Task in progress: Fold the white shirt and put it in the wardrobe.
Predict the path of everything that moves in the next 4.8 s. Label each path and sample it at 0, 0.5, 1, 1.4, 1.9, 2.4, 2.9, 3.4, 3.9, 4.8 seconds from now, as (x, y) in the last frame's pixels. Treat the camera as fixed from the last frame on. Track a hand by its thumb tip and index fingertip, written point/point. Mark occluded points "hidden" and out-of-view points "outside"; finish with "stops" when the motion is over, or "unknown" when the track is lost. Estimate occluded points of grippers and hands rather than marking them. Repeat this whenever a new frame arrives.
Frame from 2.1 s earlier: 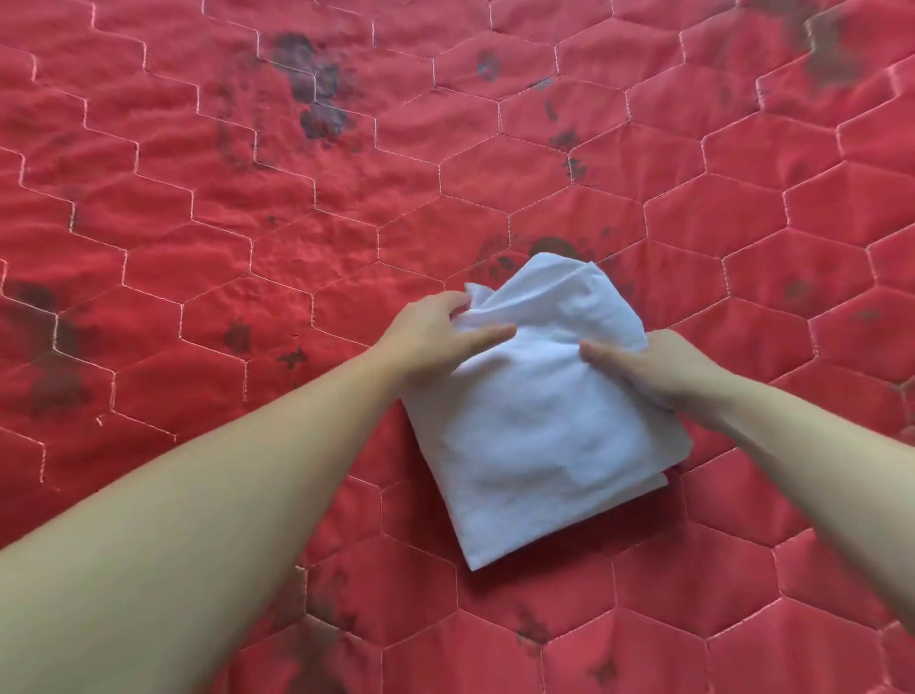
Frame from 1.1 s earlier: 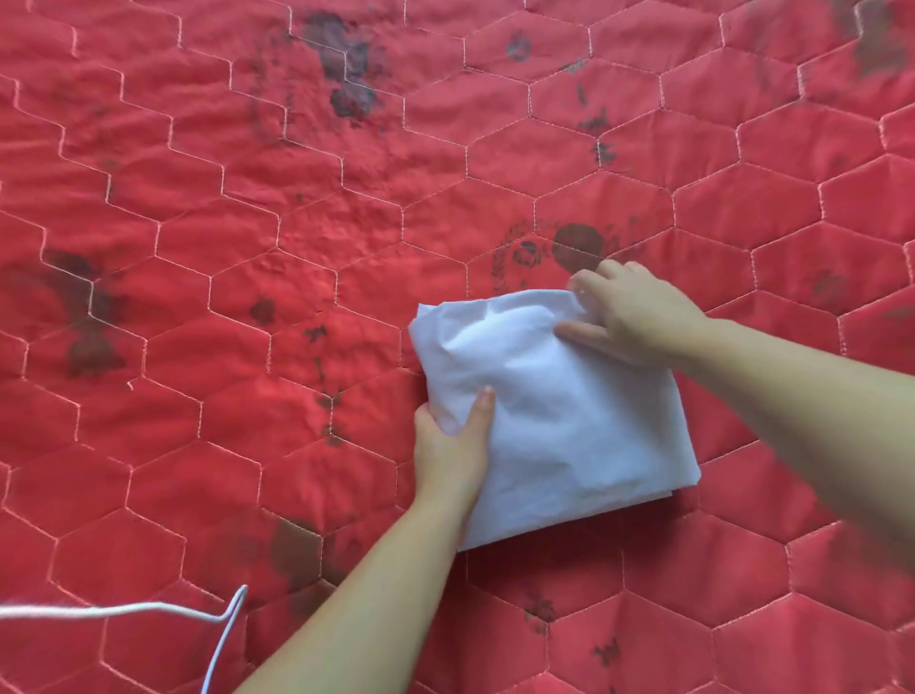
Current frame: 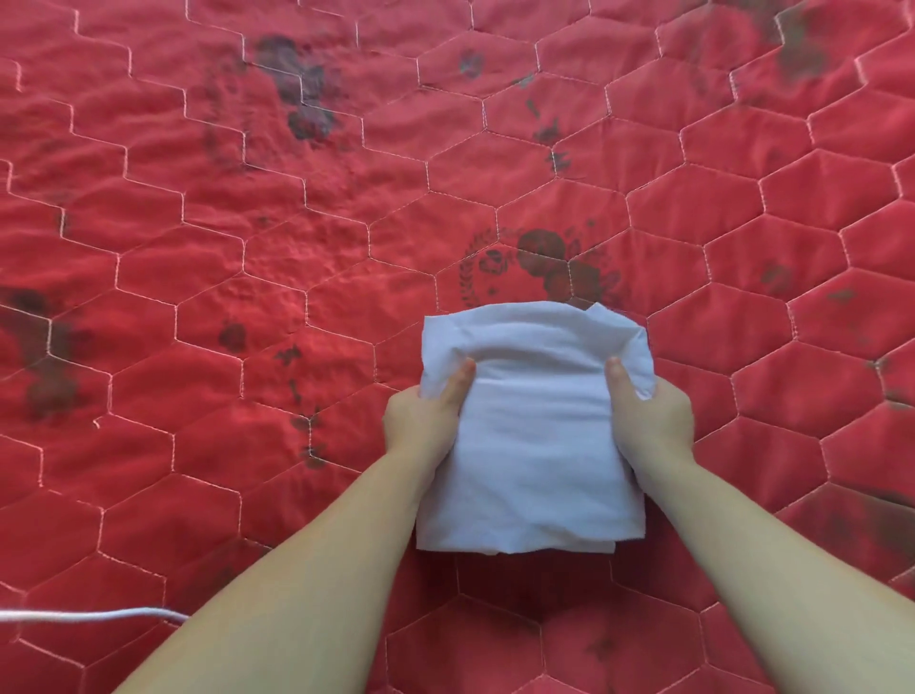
white shirt: (533, 426) (520, 426) (522, 401) (527, 419) (513, 417) outside hidden hidden hidden hidden
left hand: (470, 358)/(459, 402) (442, 342)/(435, 397) (455, 330)/(518, 371) (469, 379)/(463, 380) (451, 365)/(465, 381) unknown
right hand: (613, 358)/(611, 395) (607, 373)/(598, 419) (577, 350)/(568, 396) (573, 385)/(604, 412) (558, 387)/(546, 389) unknown

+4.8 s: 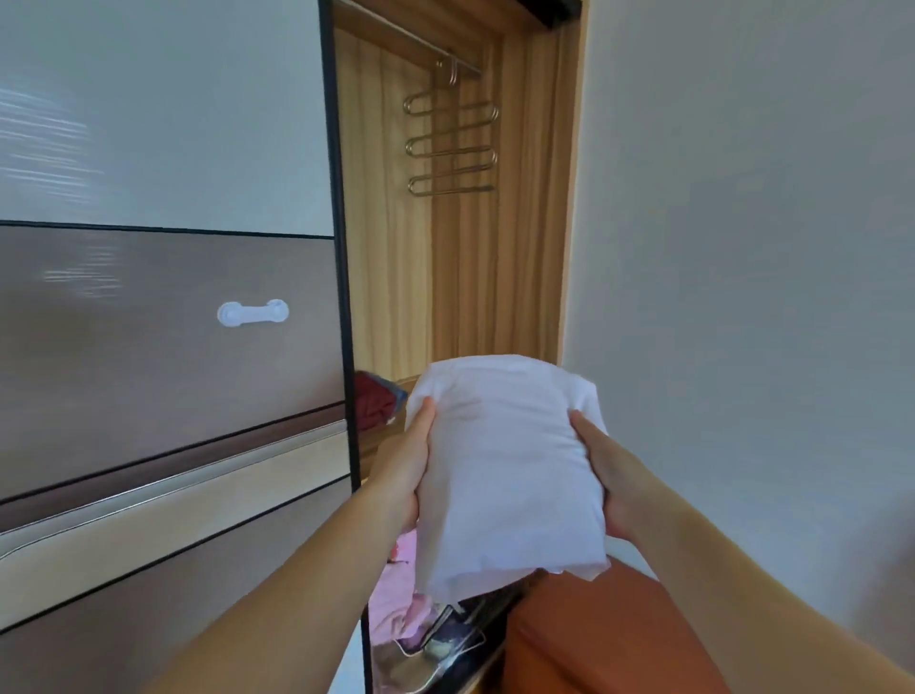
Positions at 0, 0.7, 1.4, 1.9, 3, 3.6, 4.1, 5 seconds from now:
white shirt: (509, 475) (443, 391) (395, 374) (358, 405) (346, 403) (349, 398) (355, 386) (355, 386)
left hand: (438, 393)/(438, 427) (393, 354)/(392, 379) (359, 352)/(356, 372) (323, 380)/(316, 398) (307, 385)/(300, 402) (311, 385)/(297, 392) (343, 382)/(327, 370) (403, 377)/(396, 363)
right hand: (560, 408)/(550, 437) (460, 349)/(450, 368) (406, 346)/(399, 360) (367, 381)/(371, 398) (358, 377)/(361, 385) (361, 376)/(370, 381) (371, 378)/(370, 365) (438, 371)/(434, 362)

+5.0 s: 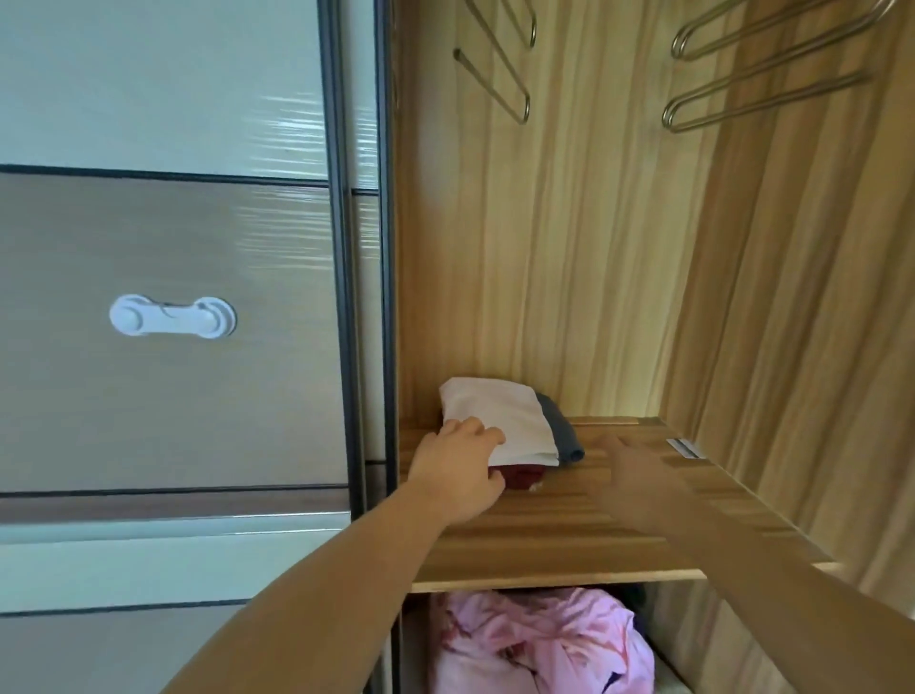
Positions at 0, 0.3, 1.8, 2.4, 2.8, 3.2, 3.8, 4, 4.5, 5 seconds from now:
grey and brown sliding wardrobe door: (169, 351) (169, 351) outside (26, 342) (85, 345) (172, 348) (333, 340) (376, 340) (467, 342) (553, 344)
left hand: (499, 464)/(505, 429) (447, 516)/(455, 477) outside outside outside/(32, 392) (101, 456)/(162, 391) (301, 426)/(350, 391) (358, 427)/(408, 389) (495, 437)/(548, 392) (606, 427)/(652, 389)
right hand: (581, 473)/(588, 446) (541, 546)/(550, 497) outside/(38, 461) outside/(83, 450) (58, 432)/(175, 450) (189, 428)/(293, 450) (371, 430)/(438, 449) (428, 429)/(489, 451) (549, 422)/(607, 451) (640, 423)/(685, 449)

